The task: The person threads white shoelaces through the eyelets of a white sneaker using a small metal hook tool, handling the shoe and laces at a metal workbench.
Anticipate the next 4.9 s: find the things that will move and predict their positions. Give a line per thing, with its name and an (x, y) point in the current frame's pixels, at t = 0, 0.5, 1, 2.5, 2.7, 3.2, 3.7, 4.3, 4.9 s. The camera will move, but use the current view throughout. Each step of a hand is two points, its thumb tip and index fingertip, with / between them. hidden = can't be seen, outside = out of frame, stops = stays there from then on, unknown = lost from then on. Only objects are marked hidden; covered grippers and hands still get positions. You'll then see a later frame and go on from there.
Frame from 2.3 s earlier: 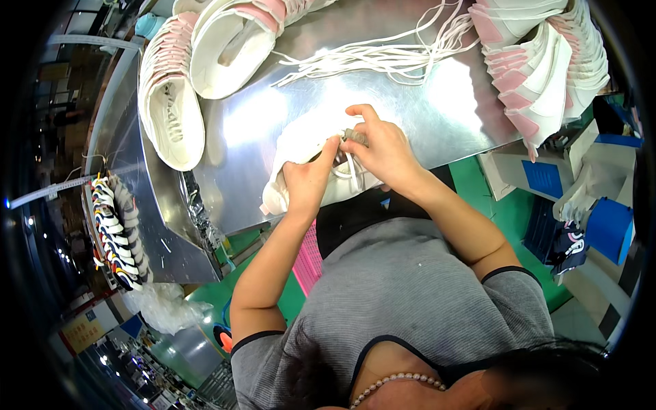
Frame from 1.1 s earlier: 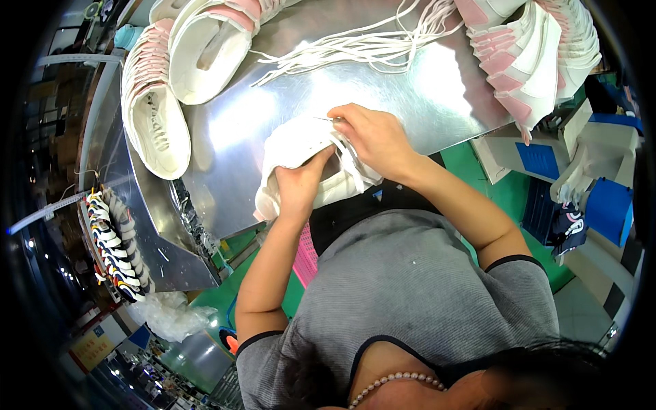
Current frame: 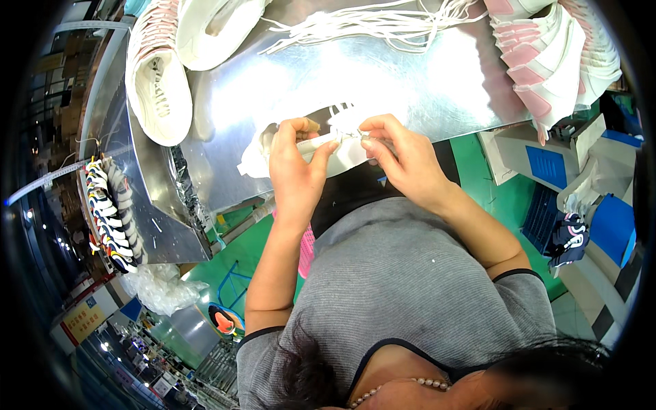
white sneaker upper: (323, 138) (323, 138) (320, 143) (337, 148) (349, 146) (340, 147) (345, 149) (345, 142) (343, 138)
white shoelace: (345, 125) (346, 130) (337, 135) (358, 141) (369, 155) (360, 147) (371, 151) (370, 139) (371, 136)
small metal hook tool: (367, 134) hidden hidden (371, 85) (386, 50) (379, 150) (385, 154) (396, 147) (379, 153)
left hand: (330, 143)/(311, 130) (335, 147)/(314, 134) (323, 164)/(314, 145) (346, 180)/(344, 172) (350, 182)/(349, 171) (352, 170)/(344, 157) (354, 166)/(356, 147) (352, 164)/(352, 138) (352, 161)/(352, 136)
right hand: (365, 144)/(366, 133) (360, 151)/(364, 145) (354, 157)/(358, 152) (349, 103)/(348, 95) (359, 70)/(354, 58) (389, 157)/(370, 148) (395, 155)/(387, 147) (398, 151)/(378, 133) (384, 157)/(369, 144)

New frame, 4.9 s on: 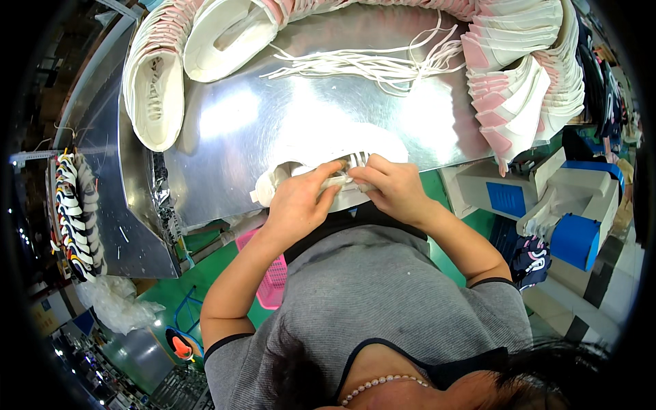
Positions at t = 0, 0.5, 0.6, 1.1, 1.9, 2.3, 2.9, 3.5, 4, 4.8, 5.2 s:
white sneaker upper: (330, 166) (332, 166) (333, 166) (329, 152) (333, 150) (328, 143) (325, 139) (313, 147) (318, 147) stops
white shoelace: (356, 166) (362, 172) (367, 171) (354, 150) (355, 153) (354, 153) (346, 162) (336, 139) (344, 139) (352, 152) (358, 152)
small metal hook tool: (361, 181) (385, 177) (405, 169) (385, 176) (378, 169) (378, 194) (364, 198) (353, 148) (366, 148) (421, 108) (421, 120)
left hand: (337, 188)/(338, 165) (337, 186)/(339, 162) (336, 184)/(338, 159) (337, 175)/(336, 153) (340, 174)/(339, 156) (331, 164)/(330, 146) (329, 167)/(327, 152) (336, 165)/(326, 154) (332, 164)/(322, 154) (347, 134)/(351, 126) (351, 120)/(356, 124)
right hand: (365, 186)/(354, 173) (385, 182)/(379, 177) (391, 179)/(386, 174) (365, 179)/(361, 168) (360, 177)/(360, 175) (371, 199)/(370, 205) (347, 202)/(343, 202) (337, 150)/(338, 147) (348, 154)/(347, 148) (410, 113)/(414, 100) (481, 177)/(486, 170)

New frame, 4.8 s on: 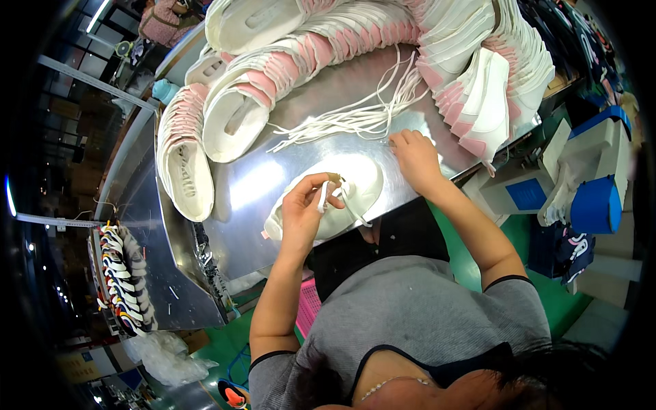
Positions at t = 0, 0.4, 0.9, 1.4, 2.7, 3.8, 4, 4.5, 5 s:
wooden drawer: hidden hidden (469, 173) (490, 179) (499, 193) stops
red-handled thread snips: hidden hidden hidden (492, 181) (496, 198) (371, 200) (371, 200) (483, 208) hidden
left hand: (332, 187)/(335, 179) (333, 175)/(341, 176) (332, 173)/(337, 173) (328, 194)/(329, 187) (347, 197)/(351, 191) (357, 206)/(361, 201) (358, 207)/(361, 202) (342, 246)/(346, 242) (297, 289)/(293, 279)
right hand: (392, 151)/(391, 138) (475, 185)/(477, 176) (489, 154)/(499, 148) (507, 195)/(511, 187) (500, 199)/(495, 190) (376, 209)/(369, 199) (377, 207)/(371, 199) (474, 216)/(476, 202) (497, 203)/(503, 189)

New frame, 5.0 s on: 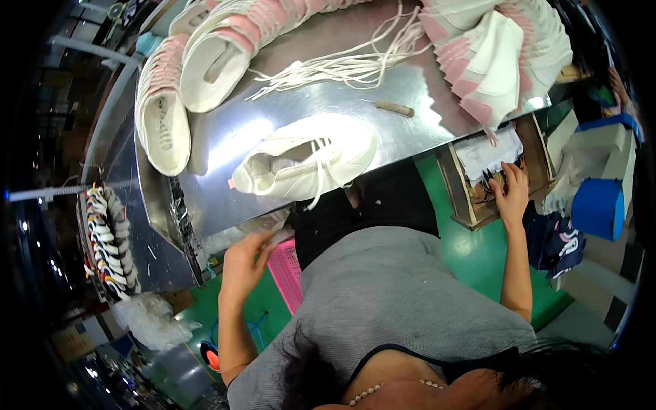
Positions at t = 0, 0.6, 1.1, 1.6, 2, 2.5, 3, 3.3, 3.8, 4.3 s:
white sneaker upper: (305, 159) (314, 162) (316, 147) (313, 150) (312, 153) (314, 151) (318, 170) (318, 171) (310, 173) (312, 176)
white shoelace: (321, 164) (321, 164) (329, 140) (324, 139) (323, 139) (326, 138) (330, 157) (330, 177) (314, 167) (313, 166)
small metal hook tool: (393, 108) (389, 104) (348, 161) (342, 139) (343, 151) (338, 158) (358, 144) (328, 159) (319, 140) (321, 155)
wooden drawer: (497, 170) (495, 143) hidden hidden hidden hidden hidden hidden hidden hidden
left hand: (271, 248)/(267, 236) (307, 176)/(300, 162) (317, 163)/(309, 155) (318, 166)/(312, 154) (320, 162)/(309, 156) (321, 165)/(315, 152) (326, 184)/(318, 175) (326, 188)/(319, 181) (317, 169)/(289, 147) (307, 167)/(291, 157)
right hand: (497, 180)/(504, 166) (398, 112)/(397, 103) (330, 170)/(334, 172) (324, 145)/(324, 148) (336, 157)/(338, 152) (340, 163)/(343, 160) (348, 154)/(343, 142) (326, 166)/(319, 156) (309, 153)/(308, 147) (324, 160)/(329, 153)

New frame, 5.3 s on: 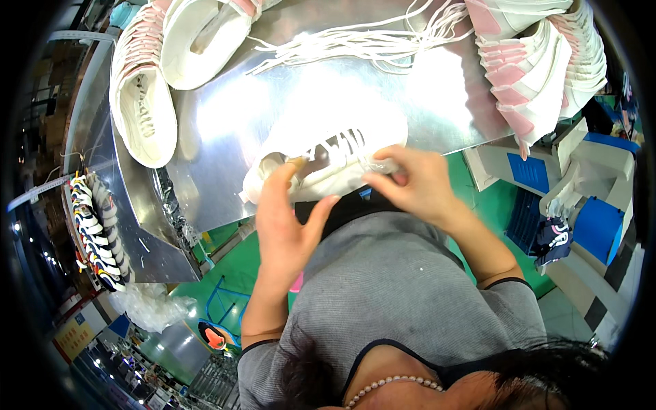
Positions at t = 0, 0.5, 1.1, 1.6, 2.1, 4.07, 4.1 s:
white sneaker upper: (326, 152) (304, 118) (299, 103) (310, 129) (307, 132) (322, 149) (321, 149)
white shoelace: (348, 149) (331, 122) (329, 132) (350, 149) (334, 124) (345, 165) (349, 162)
small metal hook tool: (384, 166) (404, 187) (356, 175) (390, 195) (356, 119) (444, 53) (401, 97)
left hand: (326, 190)/(302, 159) (319, 152)/(309, 146) (314, 157)/(306, 154) (321, 150)/(317, 131) (334, 150)/(322, 137) (337, 177)/(337, 168) (339, 175)/(338, 162)
right hand: (368, 172)/(379, 159) (374, 193)/(374, 180) (380, 155)/(330, 188) (362, 208)/(360, 198) (334, 122)/(330, 109) (370, 100)/(359, 94) (361, 116)/(353, 110)

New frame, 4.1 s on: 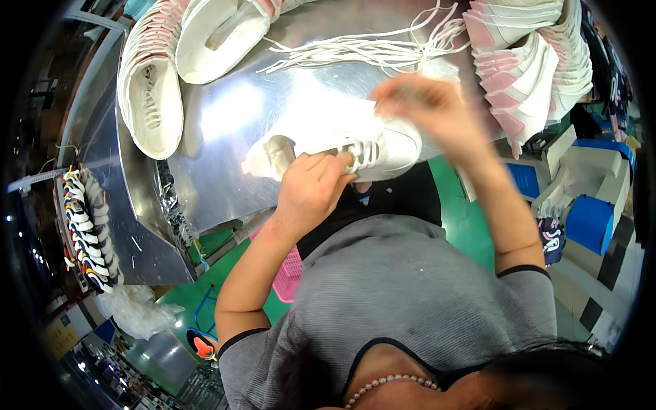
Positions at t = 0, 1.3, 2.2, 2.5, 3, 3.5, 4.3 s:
white sneaker upper: (333, 143) (325, 154) (323, 151) (327, 152) (325, 150) (328, 143) (321, 148)
white shoelace: (364, 152) (353, 159) (347, 144) (340, 144) (342, 148) (353, 128) (342, 135)
small metal hook tool: (412, 95) hidden (388, 142) (373, 143) (347, 146) (393, 158) hidden
left hand: (348, 170)/(349, 156) (336, 151)/(317, 121) (339, 147)/(314, 115) (336, 145)/(314, 116) (327, 144)/(315, 120) (327, 128)/(316, 108) (327, 160)/(317, 146)
right hand: (377, 110)/(370, 105) (362, 152)/(369, 147) (370, 136)/(366, 126) (357, 155)/(342, 144) (352, 147)/(342, 140) (367, 163)/(362, 153) (353, 160)/(335, 147)

